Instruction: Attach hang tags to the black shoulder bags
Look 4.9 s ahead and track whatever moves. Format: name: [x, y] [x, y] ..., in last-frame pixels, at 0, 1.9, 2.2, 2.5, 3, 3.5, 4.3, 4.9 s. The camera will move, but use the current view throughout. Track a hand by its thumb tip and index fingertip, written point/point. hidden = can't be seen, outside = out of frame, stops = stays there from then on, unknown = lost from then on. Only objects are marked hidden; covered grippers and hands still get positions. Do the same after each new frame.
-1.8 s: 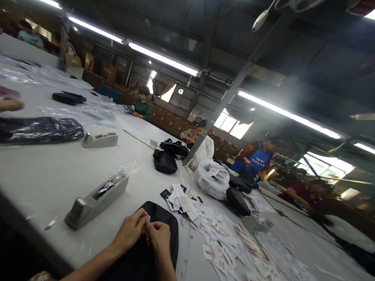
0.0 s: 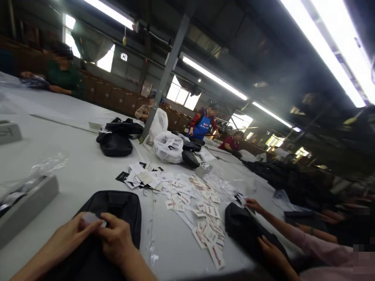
white hang tag with red lettering: hidden hidden [192, 210] [186, 227] [181, 232] [179, 216] [181, 224] [148, 224]
right hand: [101, 234]/[91, 230] [204, 186]/[201, 188] [202, 193]/[201, 189] [196, 196]/[194, 193] [188, 201]/[186, 200] [193, 199]/[192, 199] [149, 205]/[148, 209] [111, 202]/[109, 202]

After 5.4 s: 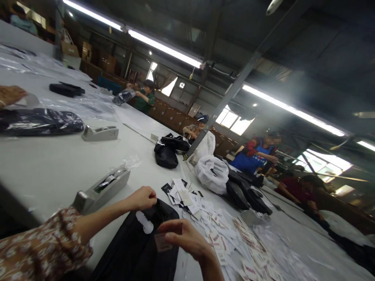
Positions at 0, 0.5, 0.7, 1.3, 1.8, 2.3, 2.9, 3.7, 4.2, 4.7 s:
white hang tag with red lettering: [163, 242] [162, 231] [162, 231] [155, 228] [155, 229] [153, 229] [152, 231] [155, 230] [129, 223] [133, 223]
left hand: [154, 201]/[154, 205] [161, 211]/[157, 216] [159, 215]/[157, 221] [160, 207]/[157, 208] [160, 217]/[159, 221] [158, 218]/[157, 221] [159, 218]/[156, 223] [153, 227]/[155, 225] [134, 213]/[137, 207] [134, 199]/[133, 198]
right hand: [165, 240]/[159, 232] [163, 223]/[166, 216] [164, 225]/[163, 221] [159, 220]/[154, 221] [164, 215]/[161, 218] [162, 216]/[158, 217] [161, 217]/[157, 219] [188, 208]/[183, 210] [189, 206]/[185, 206] [192, 205]/[186, 203]

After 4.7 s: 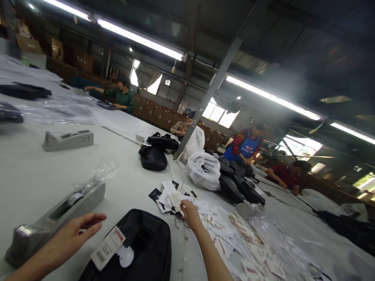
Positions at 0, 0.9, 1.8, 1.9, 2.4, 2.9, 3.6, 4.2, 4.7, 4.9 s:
black shoulder bag: [138, 251] [138, 251] [138, 251] [138, 251] [138, 251] [138, 251] [124, 263] [116, 273] stops
black and white hang tag set with string: [177, 201] [188, 204] [189, 207] [193, 203] outside outside [172, 267] [167, 268] hidden hidden
left hand: [103, 221]/[106, 218] [190, 189]/[188, 186] [207, 185]/[209, 185] [211, 186]/[214, 185] [199, 212]/[201, 206] [139, 237]/[138, 239] [136, 236]/[142, 230] [133, 231]/[136, 232] [139, 218]/[141, 219] [141, 216]/[141, 217]
right hand: [183, 210]/[177, 209] [197, 192]/[194, 192] [225, 230]/[221, 219] [223, 213]/[221, 203] [213, 232]/[210, 238] [153, 268]/[146, 279] [148, 237]/[140, 244] [144, 237]/[139, 236] [145, 219]/[140, 218] [145, 219]/[140, 220]

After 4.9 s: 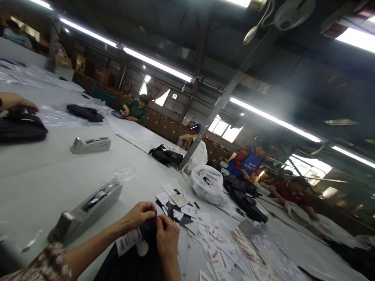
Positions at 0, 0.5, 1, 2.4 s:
left hand: [157, 215]/[156, 216] [158, 210]/[156, 215] [161, 215]/[154, 222] [159, 229]/[158, 228]
right hand: [160, 217]/[155, 218] [162, 218]/[157, 220] [164, 218]/[159, 219] [155, 237]/[160, 227]

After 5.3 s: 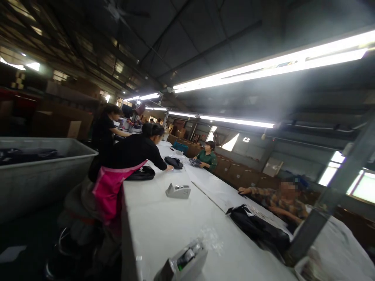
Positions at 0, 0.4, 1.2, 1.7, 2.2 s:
left hand: outside/[210, 253] outside outside outside/[215, 269] outside

